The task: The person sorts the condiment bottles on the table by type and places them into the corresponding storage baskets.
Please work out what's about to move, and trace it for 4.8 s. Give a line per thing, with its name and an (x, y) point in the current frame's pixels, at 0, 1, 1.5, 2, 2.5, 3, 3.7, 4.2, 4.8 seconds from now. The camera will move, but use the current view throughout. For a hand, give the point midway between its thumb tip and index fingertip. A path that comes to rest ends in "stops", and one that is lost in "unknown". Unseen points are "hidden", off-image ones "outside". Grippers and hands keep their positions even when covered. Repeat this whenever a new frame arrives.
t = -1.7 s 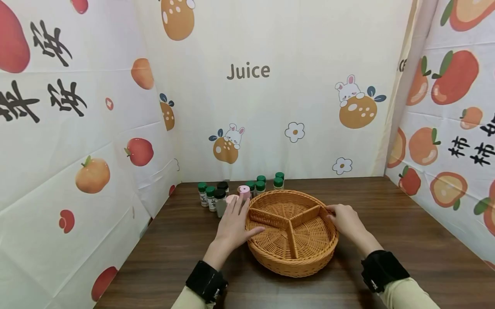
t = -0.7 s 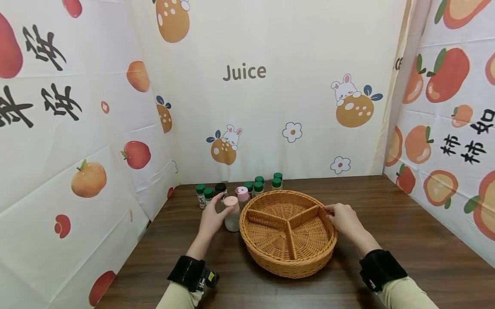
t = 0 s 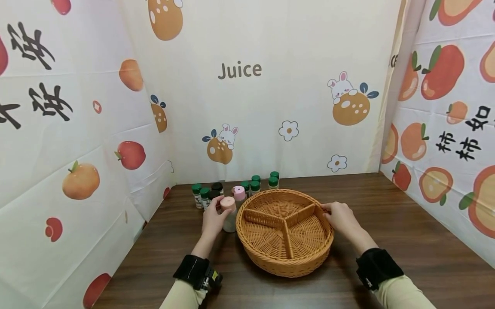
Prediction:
peach-capped shaker bottle: (229, 215) (237, 203) (263, 214) (270, 222) (273, 225) stops
left hand: (226, 203) (234, 191) (260, 202) (269, 209) (274, 213) (268, 204) (240, 190) (237, 192) (235, 185)

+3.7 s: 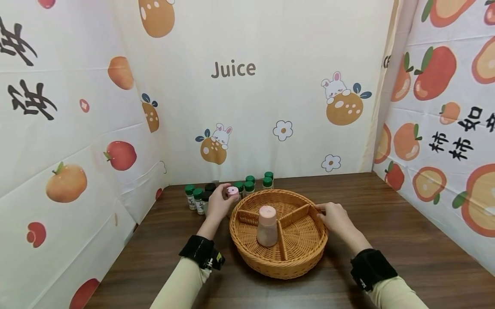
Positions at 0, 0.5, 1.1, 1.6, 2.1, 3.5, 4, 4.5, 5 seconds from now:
pink-capped bottle with brown contents: (233, 197) (233, 198) (232, 194) (235, 188) (243, 199) (248, 220) stops
left hand: (234, 191) (231, 193) (229, 186) (232, 180) (240, 190) (248, 210) (249, 212) (246, 207) (222, 192)

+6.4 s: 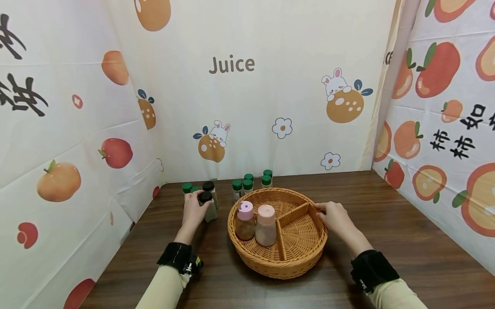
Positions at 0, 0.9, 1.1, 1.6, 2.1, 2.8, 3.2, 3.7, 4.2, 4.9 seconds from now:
black-lidded square jar with pale contents: (209, 207) (209, 204) (210, 198) (220, 181) (234, 180) (273, 210) (291, 229) (296, 238) (296, 241) (295, 242)
left hand: (204, 197) (205, 192) (207, 184) (219, 168) (233, 167) (276, 196) (298, 218) (303, 229) (301, 238) (292, 230)

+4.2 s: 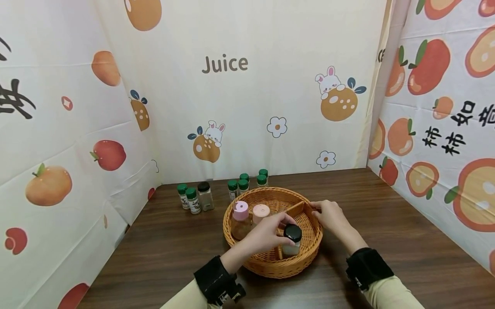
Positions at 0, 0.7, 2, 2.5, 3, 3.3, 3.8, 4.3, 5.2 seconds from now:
black-lidded square jar: (206, 197) (206, 197) (206, 197) (206, 197) (201, 199) (203, 199) (205, 198) (206, 197) (262, 184)
left hand: (296, 237) (287, 230) (206, 231) (202, 204) (204, 187) (205, 187) (204, 188) (205, 187) (262, 175)

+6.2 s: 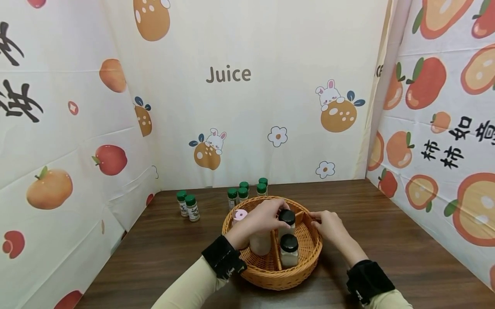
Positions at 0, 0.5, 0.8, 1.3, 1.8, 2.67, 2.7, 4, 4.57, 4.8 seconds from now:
green-capped spice bottle: (192, 208) (192, 208) (192, 208) (192, 208) (192, 208) (192, 208) (192, 208) (216, 197) (234, 196) (236, 198)
left hand: (291, 222) (286, 230) (286, 228) (263, 208) (227, 201) (191, 200) (191, 200) (218, 190) (235, 191) (238, 193)

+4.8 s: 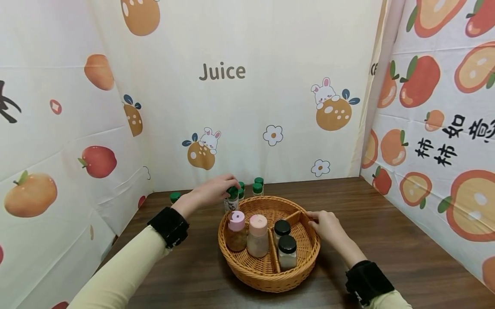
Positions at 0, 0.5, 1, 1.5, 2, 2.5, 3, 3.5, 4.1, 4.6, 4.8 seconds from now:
green-capped spice bottle: (176, 197) (176, 197) (176, 197) (176, 197) (176, 197) (176, 197) (176, 197) (175, 202) (178, 198) (193, 181) (199, 176)
left hand: (234, 194) (238, 197) (239, 206) (234, 207) (193, 190) (172, 190) (173, 194) (177, 199) (178, 197) (195, 181) (202, 176)

